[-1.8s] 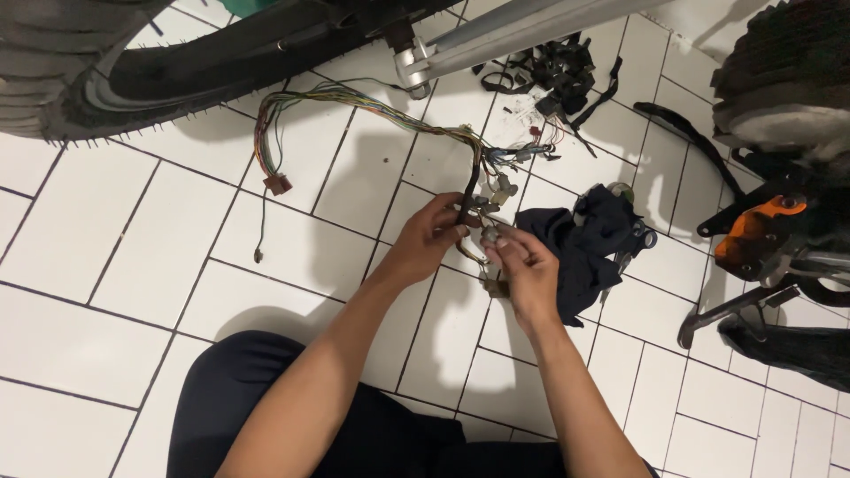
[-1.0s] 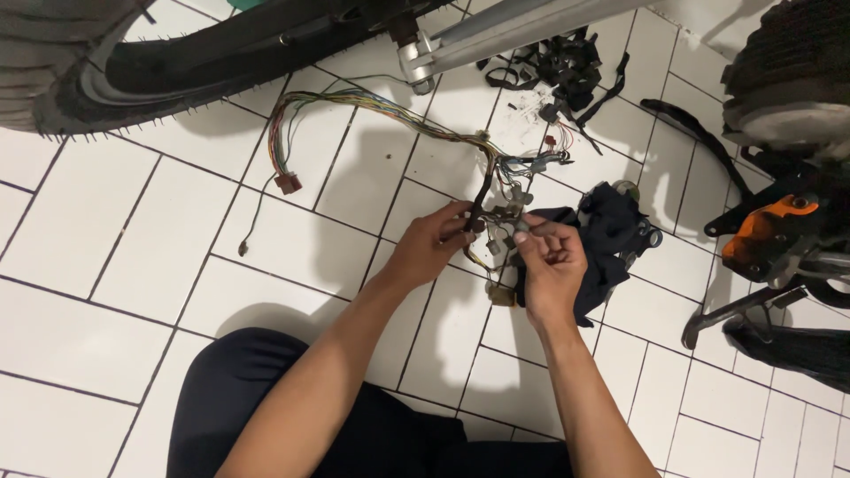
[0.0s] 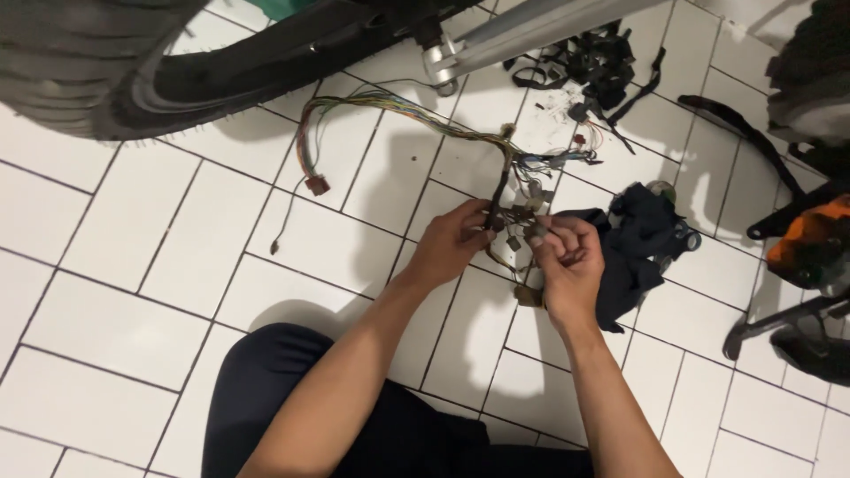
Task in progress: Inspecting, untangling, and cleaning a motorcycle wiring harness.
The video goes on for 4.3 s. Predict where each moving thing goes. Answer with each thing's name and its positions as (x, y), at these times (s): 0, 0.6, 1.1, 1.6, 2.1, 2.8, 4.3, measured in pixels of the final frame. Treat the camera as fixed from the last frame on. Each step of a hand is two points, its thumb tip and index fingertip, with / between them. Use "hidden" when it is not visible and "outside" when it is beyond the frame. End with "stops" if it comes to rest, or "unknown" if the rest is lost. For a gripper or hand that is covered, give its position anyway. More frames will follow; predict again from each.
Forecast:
left hand: (491, 234)/(489, 206) (490, 234)/(492, 206) (487, 232)/(490, 205) (485, 233)/(487, 203) (486, 232)/(487, 202) (438, 200)/(419, 201) (449, 196)/(429, 172)
right hand: (537, 241)/(554, 227) (527, 242)/(538, 229) (523, 238)/(523, 231) (515, 240)/(521, 227) (513, 247)/(521, 231) (512, 248)/(516, 235) (510, 253)/(515, 236)

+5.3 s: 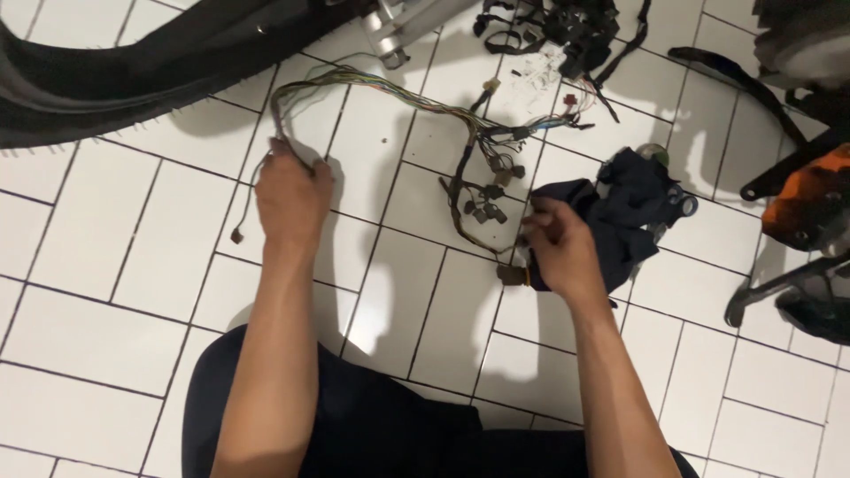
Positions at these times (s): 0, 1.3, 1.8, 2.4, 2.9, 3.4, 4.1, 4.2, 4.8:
multicolored wiring harness: (474, 130) (476, 119) stops
left hand: (322, 163)/(288, 146) (497, 247)/(498, 247) (496, 245)/(497, 247) (493, 241)/(497, 243) (494, 244)/(498, 249) (494, 244)/(498, 246) (484, 219)/(466, 237) (451, 193)/(438, 193) (454, 193)/(430, 159)
right hand: (532, 231)/(532, 208) (520, 264)/(529, 259) (520, 271)/(529, 259) (531, 267)/(532, 255) (531, 259)/(527, 237) (512, 256)/(512, 243) (513, 254)/(516, 227) (507, 260)/(507, 233) (495, 267)/(495, 242)

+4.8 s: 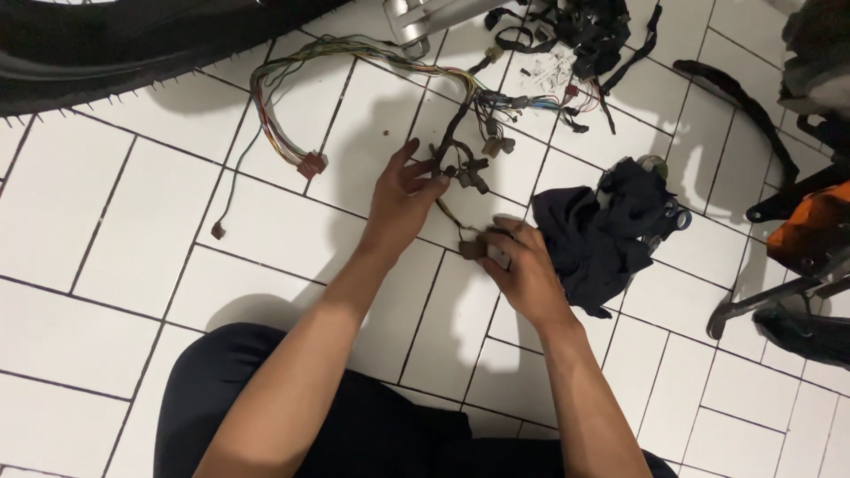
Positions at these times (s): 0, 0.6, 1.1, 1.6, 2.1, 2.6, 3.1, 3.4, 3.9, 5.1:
multicolored wiring harness: (470, 101) (478, 104) (491, 109) (493, 109) (481, 109) (461, 119) (458, 129) (440, 147) (385, 129) (391, 142)
dark navy cloth: (604, 232) (604, 232) (604, 232) (604, 232) (616, 230) (593, 242) (539, 186) (573, 97) (544, 117) (621, 286)
left hand: (444, 182)/(418, 142) (434, 189)/(440, 157) (435, 191)/(444, 163) (435, 191)/(444, 162) (430, 184)/(439, 154) (428, 164)/(431, 167) (408, 149)/(396, 168) (386, 152)/(392, 155) (316, 141)/(350, 152) (328, 176)/(359, 155)
right hand: (481, 263)/(483, 236) (480, 267)/(480, 241) (479, 267)/(482, 242) (477, 267)/(481, 242) (541, 228)/(582, 200) (591, 232)/(619, 231) (521, 185)/(557, 165) (581, 87)/(607, 89) (534, 117)/(571, 95) (616, 275)/(664, 291)

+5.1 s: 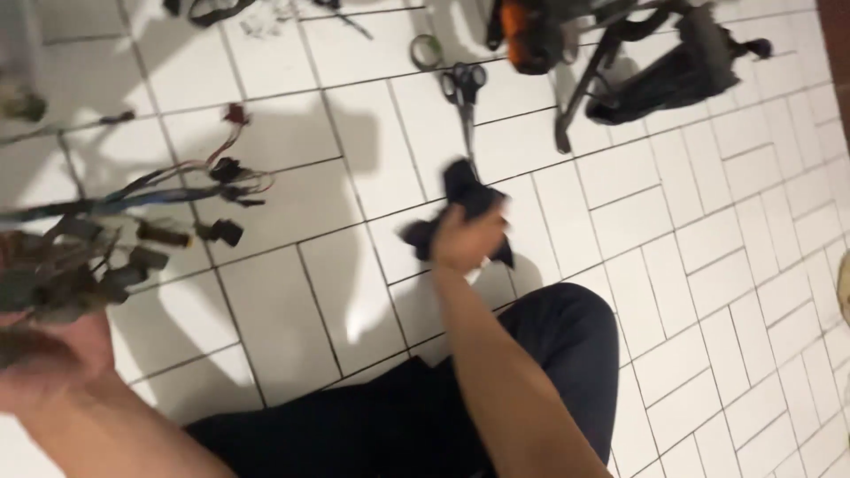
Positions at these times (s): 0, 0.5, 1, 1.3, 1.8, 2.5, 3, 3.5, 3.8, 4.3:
multicolored wiring harness: (66, 246) (87, 288) (62, 322) (18, 311) outside outside outside (54, 280) (65, 283) (46, 289)
dark navy cloth: (458, 219) (553, 227) (509, 195) (475, 202) (421, 146) (425, 183) stops
black-handled scissors: (465, 101) (465, 101) (465, 101) (465, 101) (465, 101) (359, 105) (377, 138) (420, 65) (393, 157) outside
small roll of tape: (426, 53) (426, 53) (426, 53) (426, 53) (426, 53) (426, 53) (426, 53) (405, 55) (363, 134) outside
left hand: outside/(31, 285) outside/(31, 316) outside outside outside outside outside outside outside/(1, 280) outside/(5, 282)
right hand: (455, 208)/(502, 199) (561, 209)/(569, 179) (514, 183)/(550, 176) (478, 197)/(490, 159) (418, 131)/(450, 100) (381, 124)/(344, 98) (396, 136)/(354, 114) (415, 71)/(424, 59) (369, 154)/(381, 131) outside

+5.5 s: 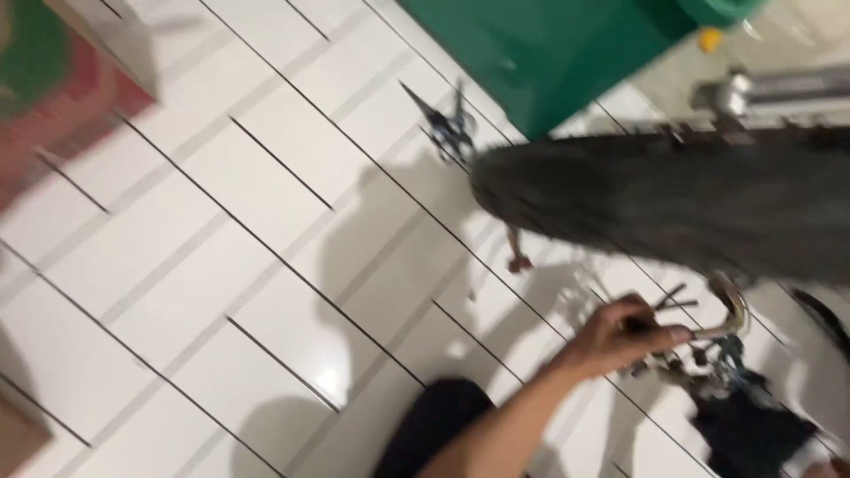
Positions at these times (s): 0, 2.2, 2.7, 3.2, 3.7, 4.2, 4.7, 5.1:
multicolored wiring harness: (697, 339) hidden hidden (517, 199) outside hidden outside outside
dark navy cloth: hidden (498, 359) (687, 424) (665, 414) outside stops

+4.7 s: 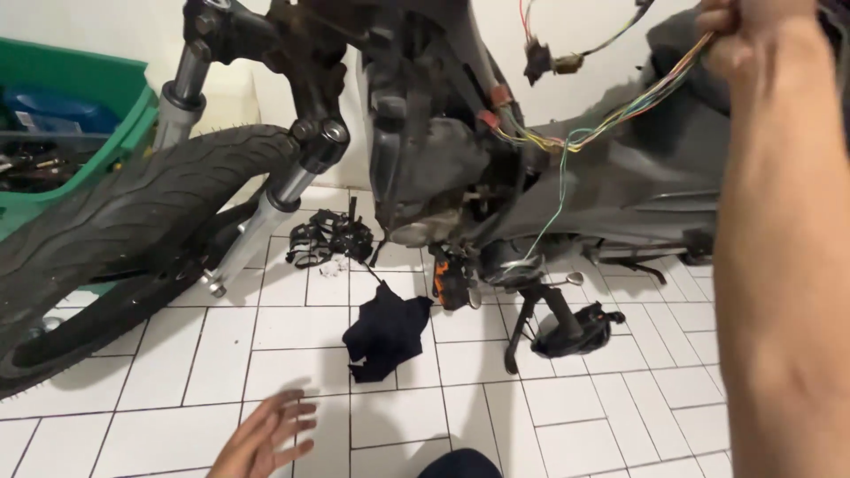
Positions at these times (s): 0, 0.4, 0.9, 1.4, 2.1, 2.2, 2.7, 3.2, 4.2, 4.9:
multicolored wiring harness: (604, 144) (579, 130) (556, 81) (485, 212) stops
dark navy cloth: (386, 332) (386, 332) (386, 332) (386, 332) (321, 267) (313, 270) (287, 274) (391, 303) (332, 225) (329, 249)
left hand: (278, 403)/(301, 391) (274, 405)/(300, 392) (298, 401)/(321, 384) (287, 366)/(309, 358) (318, 275)/(327, 278) (314, 273)/(331, 274) (269, 268)/(294, 260) (229, 266)/(250, 256) (222, 271)/(237, 262) (213, 269)/(224, 259)

